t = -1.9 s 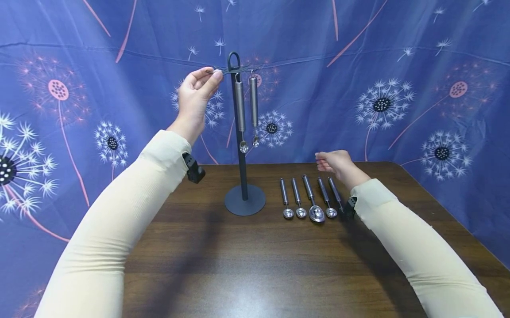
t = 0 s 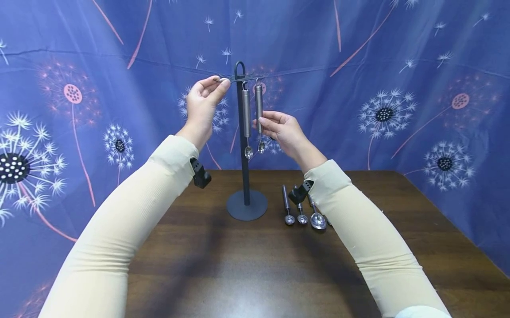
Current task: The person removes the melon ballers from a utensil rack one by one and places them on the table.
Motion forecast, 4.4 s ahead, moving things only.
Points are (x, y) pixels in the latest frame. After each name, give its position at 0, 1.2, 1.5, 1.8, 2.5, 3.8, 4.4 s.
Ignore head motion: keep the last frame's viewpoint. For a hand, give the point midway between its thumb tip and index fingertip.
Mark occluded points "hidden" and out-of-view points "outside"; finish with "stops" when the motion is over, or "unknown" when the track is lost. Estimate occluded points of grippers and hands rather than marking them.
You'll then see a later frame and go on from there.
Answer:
steel melon baller: (259, 116) (279, 116) (287, 119) (296, 121) (317, 139) (339, 162) (345, 176)
right hand: (263, 114) (283, 114) (291, 117) (300, 119) (322, 137) (345, 159) (349, 173)

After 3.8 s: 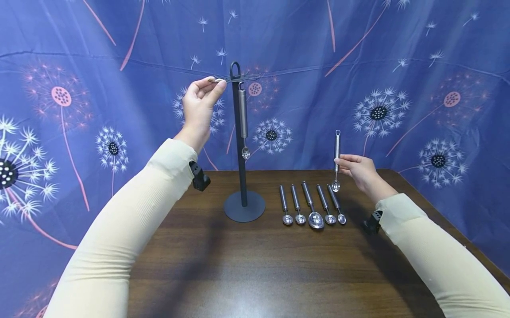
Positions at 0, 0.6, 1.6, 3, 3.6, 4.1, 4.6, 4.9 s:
steel melon baller: (337, 161) (343, 175) (349, 198) (347, 204) stops
right hand: (343, 158) (347, 172) (353, 196) (354, 203) (352, 203) (353, 203) (353, 203) (356, 200)

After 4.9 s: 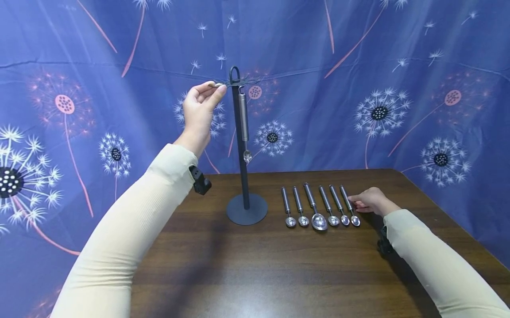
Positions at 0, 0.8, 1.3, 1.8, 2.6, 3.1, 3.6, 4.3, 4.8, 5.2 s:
steel melon baller: (244, 125) (244, 125) (244, 125) (244, 125) (247, 126) (252, 125) (255, 126) (269, 130) (286, 140) (306, 149)
right hand: (359, 201) (332, 170) (299, 144) (269, 126) (252, 123) (255, 124) (258, 123) (274, 126) (291, 136) (311, 145)

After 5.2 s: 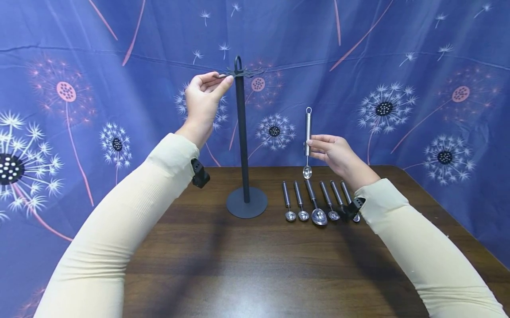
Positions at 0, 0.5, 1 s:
steel melon baller: (308, 143) (325, 158) (344, 168)
right hand: (313, 140) (330, 155) (349, 165)

